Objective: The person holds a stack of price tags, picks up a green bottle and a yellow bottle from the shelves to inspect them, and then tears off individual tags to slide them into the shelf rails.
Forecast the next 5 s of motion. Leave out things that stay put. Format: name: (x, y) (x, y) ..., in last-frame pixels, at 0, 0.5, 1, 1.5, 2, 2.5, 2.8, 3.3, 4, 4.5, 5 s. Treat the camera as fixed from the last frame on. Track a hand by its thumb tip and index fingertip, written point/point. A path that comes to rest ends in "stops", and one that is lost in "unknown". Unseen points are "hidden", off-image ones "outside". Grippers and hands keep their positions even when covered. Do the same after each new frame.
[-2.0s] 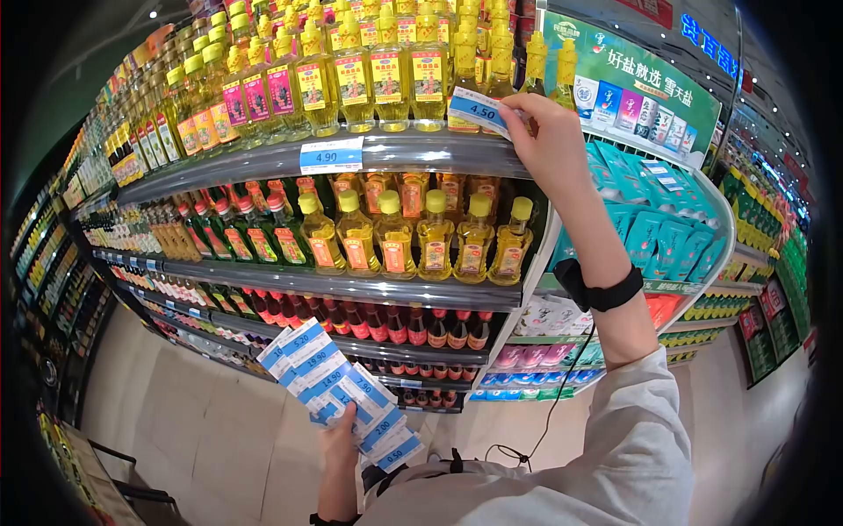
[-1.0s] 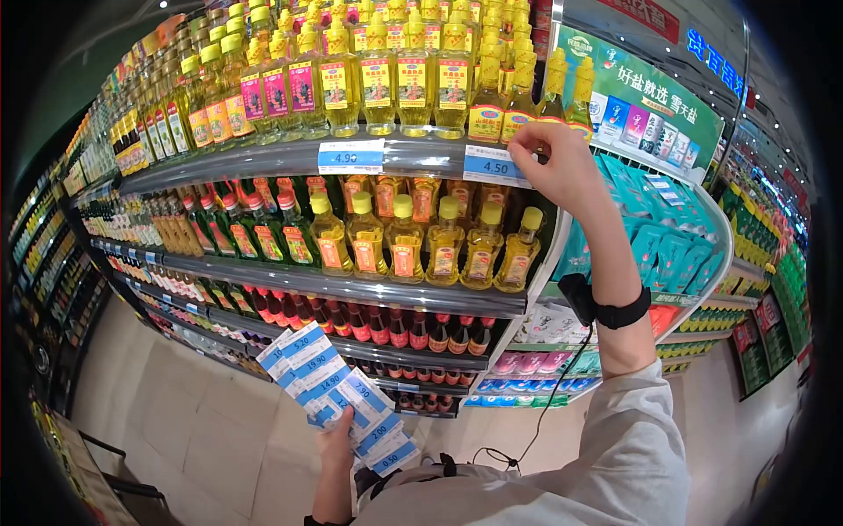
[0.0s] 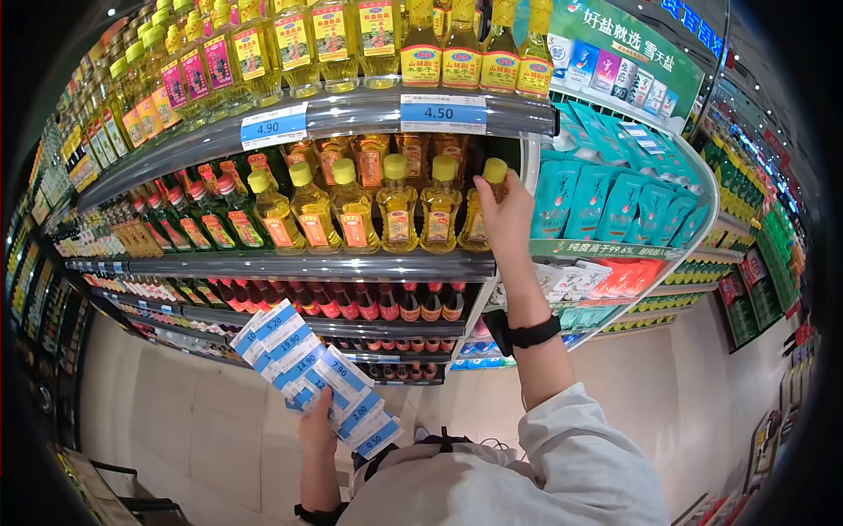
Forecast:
stack of blue and white price tags: (314, 377) (322, 373) (321, 379) (316, 386) (301, 359) (301, 332) (290, 325) (277, 327) (265, 329) (261, 331) (272, 338)
yellow oil bottle with yellow cap: (482, 210) (559, 280) (555, 281) (497, 206) (476, 213) (470, 210) stops
7.90 price tag: (345, 370) (350, 368) (349, 373) (347, 377) (339, 354) (336, 333) (323, 323) (316, 313) (289, 340) (298, 334) (286, 345)
12.90 price tag: hidden hidden hidden hidden (316, 369) (313, 347) (305, 337) (306, 339) (280, 345) stops
left hand: (325, 392)/(322, 384) (330, 390)/(326, 381) (330, 393)/(325, 384) (330, 398)/(323, 389) (316, 378)/(309, 369) (309, 352)/(306, 340) (300, 345)/(295, 329) (286, 346)/(288, 331) (276, 354)/(273, 336) (267, 349)/(263, 333) (270, 349)/(271, 335)
right hand: (483, 185)/(503, 173) (630, 221)/(605, 201) (621, 210)/(592, 195) (510, 168)/(519, 163) (474, 169)/(494, 164) (353, 330)/(359, 304) (331, 329)/(337, 327) (331, 314)/(325, 303) (284, 351)/(297, 332) (294, 340)/(303, 329) (285, 350)/(292, 345)

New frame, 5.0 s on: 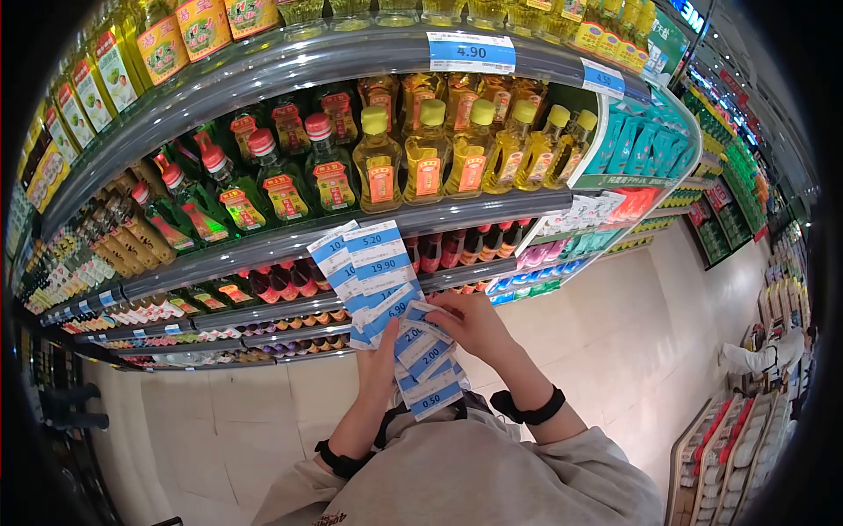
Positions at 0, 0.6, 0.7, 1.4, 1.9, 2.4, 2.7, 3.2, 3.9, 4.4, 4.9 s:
stack of blue and white price tags: (393, 312) (392, 315) (393, 315) (387, 318) (389, 315) (386, 319) (379, 317) (367, 316) (377, 322) (387, 323) (388, 324)
7.90 price tag: (428, 312) hidden hidden hidden hidden hidden hidden hidden (427, 330) (433, 333) (432, 346)
12.90 price tag: (421, 320) (433, 324) (434, 322) (428, 330) (425, 332) (422, 333) (408, 341) (395, 334) (409, 337) (415, 344) (410, 352)
right hand: (432, 317)/(434, 309) (437, 315)/(441, 317) (439, 316)/(441, 315) (437, 323)/(437, 315) (415, 312)/(425, 311) (422, 308)/(418, 303) (413, 337)/(405, 311) (393, 352)/(399, 307) (428, 320)/(422, 302) (433, 317)/(431, 305) (432, 321)/(437, 319)

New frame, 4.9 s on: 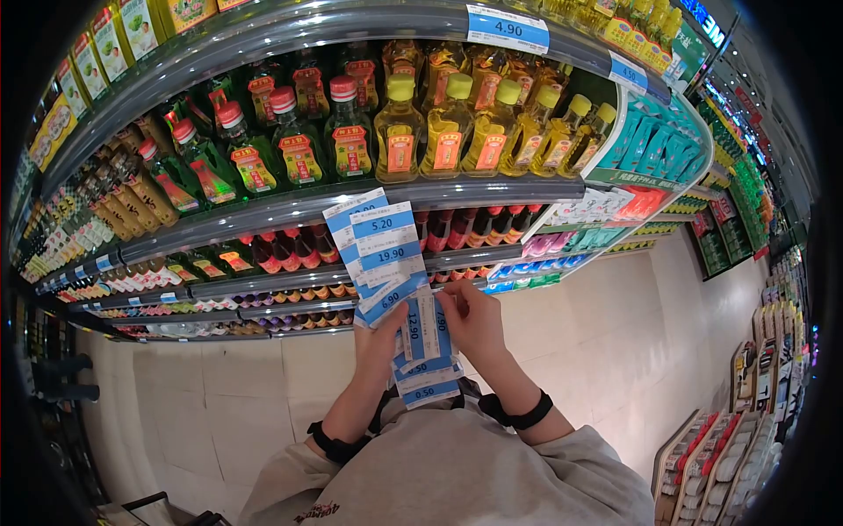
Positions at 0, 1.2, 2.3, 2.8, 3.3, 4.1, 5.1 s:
stack of blue and white price tags: (396, 297) (395, 299) (395, 296) (390, 292) (401, 297) (380, 302) (286, 335)
7.90 price tag: (440, 322) (437, 331) (442, 312) (437, 303) (439, 305) (422, 283) (409, 177)
12.90 price tag: (418, 327) (413, 339) (414, 317) (414, 312) (416, 315) (393, 293) (284, 321)
left hand: (404, 306)/(398, 292) (402, 309)/(397, 295) (398, 298)/(395, 288) (397, 300)/(390, 288) (404, 302)/(401, 292) (393, 309)/(382, 294) (289, 336)/(279, 328)
right hand: (442, 297)/(447, 295) (429, 312)/(431, 310) (438, 293)/(446, 294) (441, 290)/(447, 292) (453, 287)/(457, 299) (430, 288)/(435, 277) (421, 176)/(429, 171)

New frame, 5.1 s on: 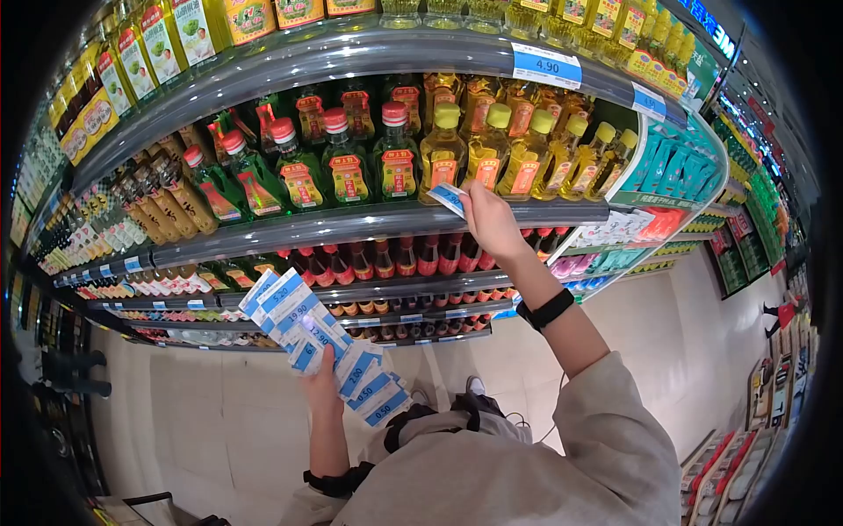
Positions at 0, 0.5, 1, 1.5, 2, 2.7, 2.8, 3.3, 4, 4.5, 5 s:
stack of blue and white price tags: (324, 346) (335, 347) (335, 347) (319, 356) (350, 380) (495, 439) (497, 454) (460, 489) outside outside outside
7.90 price tag: (449, 200) (448, 208) (444, 224) stops
12.90 price tag: (323, 333) (337, 334) (337, 332) (320, 344) (353, 366) (511, 434) (513, 447) (472, 485) (340, 519) outside outside
left hand: (327, 347)/(317, 339) (342, 350)/(328, 339) (343, 350)/(329, 338) (325, 359)/(310, 351) (361, 384)/(343, 371) (508, 451)/(496, 435) (512, 464)/(499, 448) (476, 507)/(467, 487) outside/(334, 523) outside outside
right hand: (462, 199)/(470, 194) (459, 200)/(464, 198) (457, 216)/(461, 217) (466, 223)/(457, 212) (427, 380)/(426, 358) (524, 459)/(532, 438) (527, 468)/(534, 450) (494, 496)/(497, 487) outside outside outside

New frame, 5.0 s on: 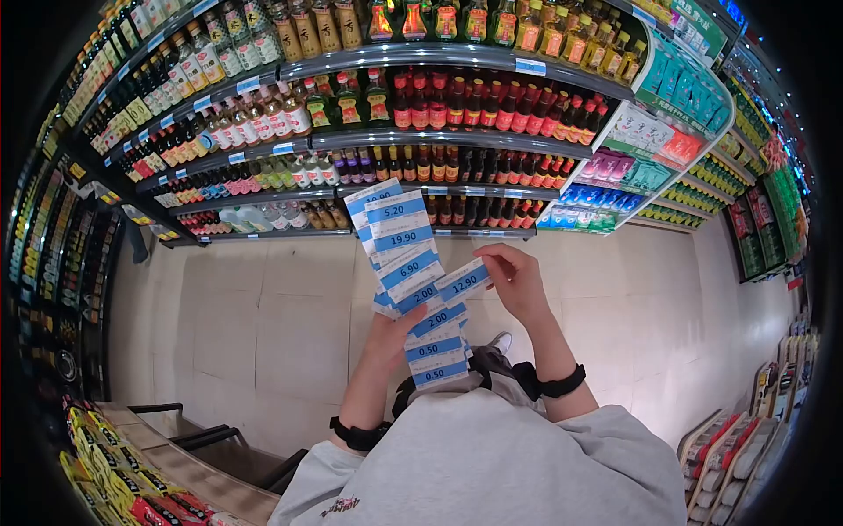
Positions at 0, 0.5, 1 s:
12.90 price tag: (464, 281) (434, 322) (438, 318)
left hand: (424, 308)/(418, 283) (409, 313)/(404, 290) (408, 313)/(403, 292)
right hand: (486, 262)/(478, 256) (464, 304)/(456, 300) (455, 299)/(452, 283)

